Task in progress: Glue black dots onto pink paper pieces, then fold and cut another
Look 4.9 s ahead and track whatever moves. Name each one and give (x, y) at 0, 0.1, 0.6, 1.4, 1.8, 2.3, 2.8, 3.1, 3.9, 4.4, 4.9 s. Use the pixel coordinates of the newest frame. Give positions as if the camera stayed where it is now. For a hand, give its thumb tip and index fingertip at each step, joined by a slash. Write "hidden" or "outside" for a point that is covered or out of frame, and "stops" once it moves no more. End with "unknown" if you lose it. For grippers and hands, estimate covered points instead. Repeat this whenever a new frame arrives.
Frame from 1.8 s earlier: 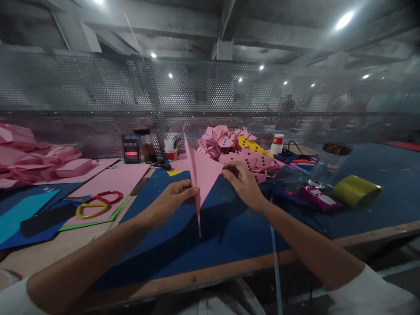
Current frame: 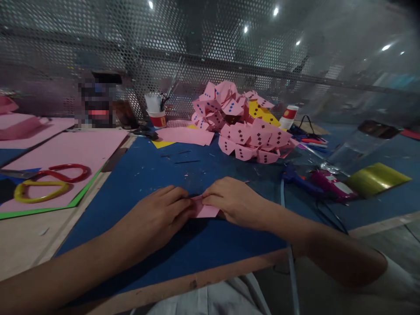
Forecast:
left hand: (192, 211)/(193, 212) (196, 219)/(194, 214) (189, 216)/(194, 215) (191, 232)/(205, 213) (190, 231)/(203, 216) (192, 233)/(208, 212) (194, 236)/(206, 213) (194, 239)/(207, 214) (193, 237)/(207, 216) (192, 237)/(206, 219) (191, 237)/(206, 219)
right hand: (214, 206)/(205, 205) (213, 207)/(204, 205) (206, 218)/(207, 208) (204, 210)/(207, 204) (209, 205)/(207, 199) (209, 205)/(207, 200) (209, 205)/(208, 201) (210, 205)/(207, 201) (211, 208)/(207, 199) (210, 212)/(207, 200) (219, 212)/(206, 201)

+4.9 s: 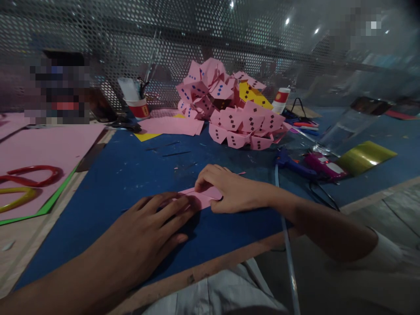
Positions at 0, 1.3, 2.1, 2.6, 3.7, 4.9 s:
folded pink paper piece: (198, 198) (207, 197) (208, 195) (206, 195) (200, 200) (202, 200)
left hand: (185, 232)/(200, 212) (193, 201)/(198, 204) (196, 203)/(198, 202) (192, 204)/(199, 202) (173, 217)/(193, 209) (189, 209)/(188, 215)
right hand: (213, 204)/(199, 194) (220, 201)/(201, 197) (207, 203)/(201, 194) (206, 204)/(200, 193) (213, 201)/(199, 194) (220, 197)/(200, 196)

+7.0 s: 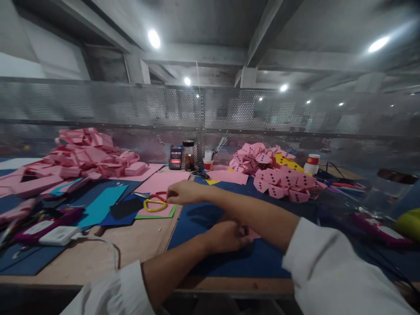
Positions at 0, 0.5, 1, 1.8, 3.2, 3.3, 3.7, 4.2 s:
folded pink paper piece: (253, 234) (260, 223) (255, 225) (248, 228) (248, 228) (247, 228) (238, 209) (232, 195)
red and yellow handled scissors: (154, 201) (152, 203) (157, 193) (257, 192) (240, 212) (240, 211) (262, 189) (255, 204)
right hand: (170, 203)/(171, 202) (158, 208)/(158, 201) (161, 198)/(167, 195) (261, 201)/(266, 200) (259, 218)/(258, 214) (259, 217)/(258, 213) (270, 194)/(268, 189) (264, 209)/(269, 211)

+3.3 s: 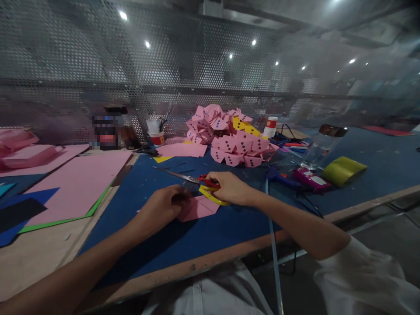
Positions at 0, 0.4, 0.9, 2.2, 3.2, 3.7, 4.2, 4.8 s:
folded pink paper piece: (195, 207) (183, 190) (170, 175) (187, 188) (188, 190) (188, 190) (187, 194) (181, 187)
red and yellow handled scissors: (202, 185) (219, 159) (212, 175) (219, 169) (216, 172) (215, 174) stops
left hand: (182, 205)/(193, 199) (178, 187)/(178, 187) (170, 172)/(163, 172) (178, 189)/(185, 188) (179, 192)/(191, 189) (186, 187)/(185, 175) (191, 193)/(188, 197) (187, 188)/(178, 197)
right hand: (208, 193)/(207, 188) (217, 167)/(216, 161) (209, 186)/(216, 186) (202, 181)/(213, 178) (203, 184)/(211, 181) (203, 185)/(211, 181) (203, 185)/(210, 182) (202, 187)/(209, 184)

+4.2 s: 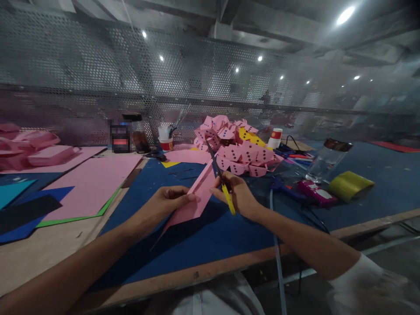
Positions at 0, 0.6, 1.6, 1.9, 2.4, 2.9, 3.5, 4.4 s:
folded pink paper piece: (194, 199) (189, 193) (168, 171) (173, 173) (170, 172) (175, 175) (172, 170) (181, 181)
red and yellow handled scissors: (222, 181) (219, 181) (224, 192) (222, 194) (223, 192) (221, 197) (221, 193) (221, 197)
left hand: (199, 199)/(195, 202) (195, 194)/(185, 202) (171, 171)/(168, 182) (180, 173)/(172, 185) (174, 172)/(169, 183) (181, 176)/(174, 184) (176, 172)/(173, 178) (187, 183)/(180, 186)
right hand: (210, 192)/(217, 189) (209, 193)/(215, 191) (214, 199)/(231, 197) (211, 204)/(230, 200) (212, 199)/(231, 198) (211, 205)/(229, 201) (213, 199)/(231, 197) (211, 205)/(231, 203)

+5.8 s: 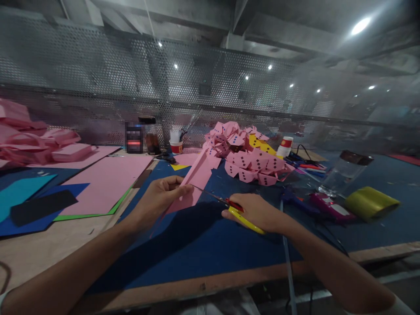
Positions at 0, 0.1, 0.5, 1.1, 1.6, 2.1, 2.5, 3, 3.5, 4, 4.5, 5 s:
folded pink paper piece: (191, 186) (191, 186) (191, 186) (191, 185) (191, 185) (191, 185) (191, 186) (191, 187) (190, 186) (190, 186) (190, 186) (185, 180)
left hand: (199, 189)/(190, 194) (198, 188)/(190, 193) (198, 188)/(190, 193) (198, 186)/(190, 192) (199, 186)/(190, 193) (198, 187)/(190, 193) (198, 187)/(190, 193) (197, 189)/(190, 193) (197, 189)/(189, 193) (197, 189)/(190, 193) (197, 189)/(189, 192) (193, 183)/(182, 190)
right hand: (221, 214)/(237, 213) (221, 214)/(237, 214) (221, 213)/(238, 214) (223, 211)/(239, 213) (225, 210)/(240, 212) (226, 209)/(240, 212) (228, 209)/(240, 211) (229, 208)/(240, 212) (231, 207)/(239, 210) (232, 207)/(239, 210) (232, 206)/(237, 208) (231, 203)/(239, 206)

